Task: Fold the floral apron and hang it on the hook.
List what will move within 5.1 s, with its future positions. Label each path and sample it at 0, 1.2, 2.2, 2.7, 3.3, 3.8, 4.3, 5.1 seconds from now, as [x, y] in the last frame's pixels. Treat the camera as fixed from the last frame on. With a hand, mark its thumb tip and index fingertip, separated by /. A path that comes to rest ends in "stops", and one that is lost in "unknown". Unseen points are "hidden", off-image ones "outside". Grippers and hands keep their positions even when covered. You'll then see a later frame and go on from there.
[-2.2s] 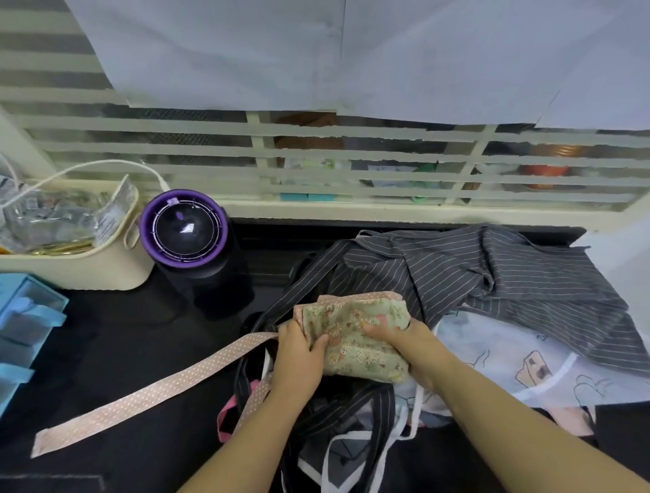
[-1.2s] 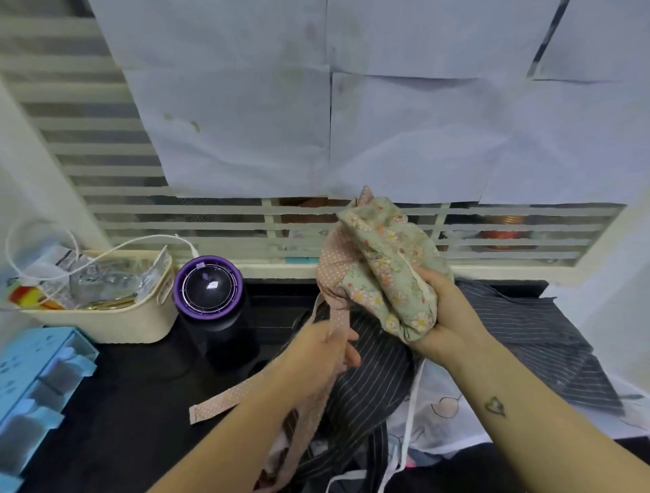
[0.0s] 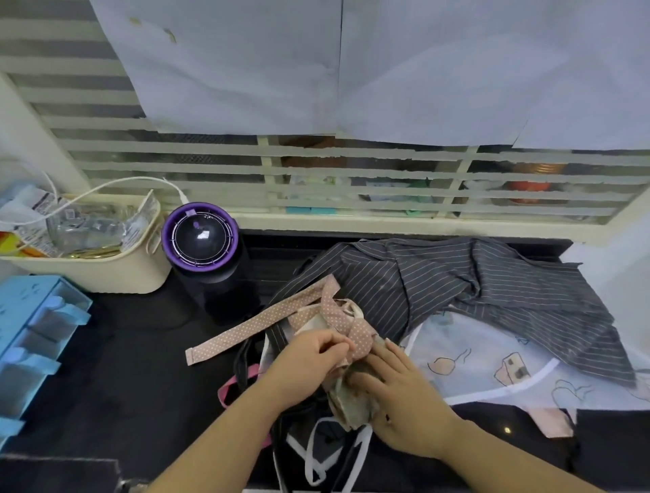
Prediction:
green floral apron with pink dotted straps: [345, 361] [346, 361] [341, 352] [330, 359] [339, 357] [330, 362] [331, 378] [333, 359]
left hand: [346, 344]/[358, 348] [358, 357]/[358, 352] [321, 337]/[340, 332] [335, 340]/[345, 337] [324, 339]/[340, 343] [337, 336]/[347, 350] [331, 361]/[341, 349] [304, 350]/[316, 345]
right hand: [377, 419]/[349, 384] [330, 288]/[324, 288] [331, 411]/[339, 407] [348, 377]/[325, 356] [323, 400]/[313, 392] [332, 366]/[342, 349] [332, 356]/[339, 367] [321, 365]/[318, 360]

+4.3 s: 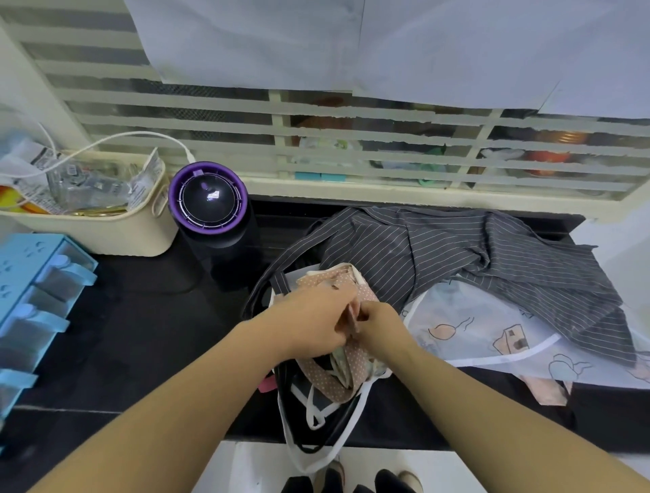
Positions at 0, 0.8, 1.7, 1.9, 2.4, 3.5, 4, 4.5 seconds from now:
green floral apron with pink dotted straps: [343, 341] [345, 323] [347, 320] [345, 321] [347, 320] [342, 314] stops
left hand: [345, 323]/[356, 312] [316, 313]/[329, 309] [329, 339]/[328, 336] [329, 342]/[329, 340] [343, 333]/[339, 349] [291, 330]/[303, 331] [266, 331]/[269, 342] [301, 315]/[304, 311]
right hand: [343, 321]/[350, 331] [333, 328]/[330, 323] [345, 322]/[337, 330] [342, 320]/[349, 334] [356, 324]/[371, 328] [349, 282]/[339, 299] [409, 236]/[399, 268] [356, 270]/[356, 283]

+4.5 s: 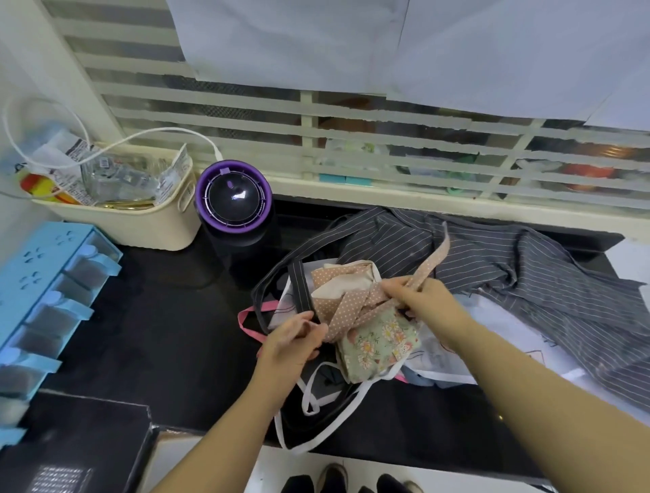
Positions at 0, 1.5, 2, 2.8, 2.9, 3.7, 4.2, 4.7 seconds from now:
green floral apron with pink dotted straps: [364, 321] [380, 342] [358, 325] [359, 319] [359, 319] [364, 326] [361, 326] [361, 312]
left hand: [320, 322]/[324, 317] [377, 313]/[372, 325] [361, 298]/[352, 300] [350, 328]/[349, 302] [352, 327]/[349, 310] [313, 348]/[308, 376] [302, 350]/[293, 375] [397, 230]/[394, 244]
right hand: [380, 280]/[378, 293] [324, 260]/[331, 285] [347, 317]/[348, 302] [349, 326]/[346, 333] [347, 323]/[343, 320] [354, 274]/[378, 290] [355, 282]/[379, 295] [367, 259]/[356, 256]

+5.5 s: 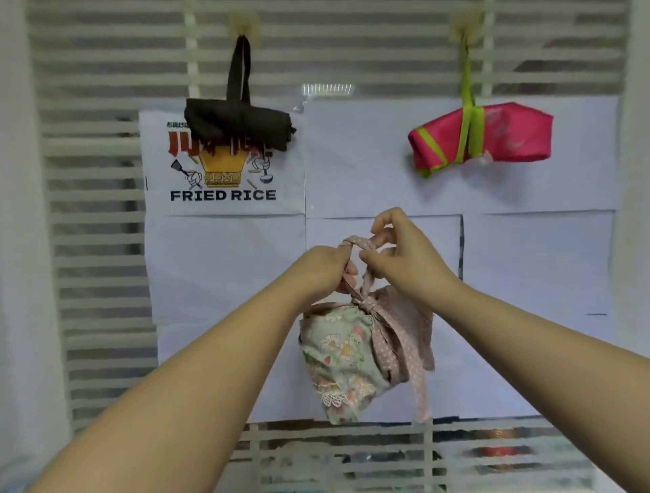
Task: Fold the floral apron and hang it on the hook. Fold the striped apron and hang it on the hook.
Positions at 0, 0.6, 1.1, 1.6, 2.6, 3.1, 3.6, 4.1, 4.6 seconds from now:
green floral apron with pink dotted straps: [364, 351] [303, 226] outside outside outside hidden hidden hidden hidden
left hand: [348, 240]/[357, 273] [276, 132]/[291, 136] outside outside outside outside outside outside [388, 460]/[413, 448]
right hand: [361, 249]/[368, 236] [304, 126]/[283, 125] outside outside outside outside outside outside outside

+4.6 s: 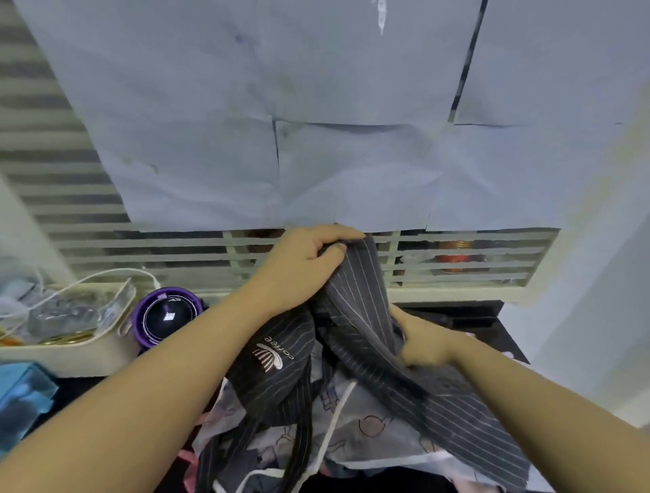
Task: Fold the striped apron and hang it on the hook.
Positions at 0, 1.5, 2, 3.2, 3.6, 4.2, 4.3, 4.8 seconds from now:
dark gray striped apron: [355, 335] [345, 294] [343, 263] [363, 185] [381, 267] [334, 197] [332, 276] [334, 431]
left hand: [342, 242]/[368, 231] [273, 204]/[261, 189] [262, 107]/[203, 103] outside [171, 118]/[175, 123] outside [301, 164]/[277, 155] [296, 418]/[270, 424]
right hand: [388, 366]/[367, 296] [488, 115]/[466, 106] [430, 199]/[450, 98] outside [479, 125]/[494, 136] [469, 187]/[472, 181] [457, 266]/[469, 261] [477, 455]/[476, 435]

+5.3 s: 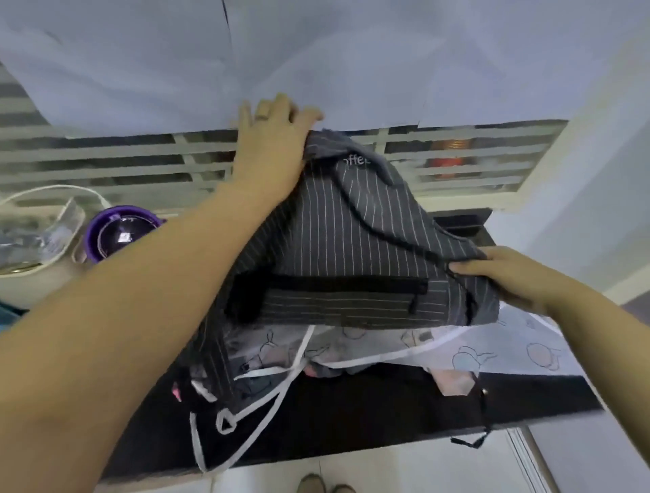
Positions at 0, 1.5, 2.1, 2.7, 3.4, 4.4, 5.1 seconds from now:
dark gray striped apron: [350, 249] [347, 258] [321, 283] [327, 279] [319, 237] [297, 161] [297, 148]
left hand: [301, 155]/[313, 119] [201, 134]/[212, 136] [247, 344]/[246, 341] [199, 291]/[152, 274] [100, 157]/[117, 171] outside outside
right hand: [447, 269]/[438, 270] [492, 160]/[466, 178] [439, 235]/[431, 265] [469, 227]/[469, 259] [520, 136]/[515, 163] [526, 2]/[524, 26] outside

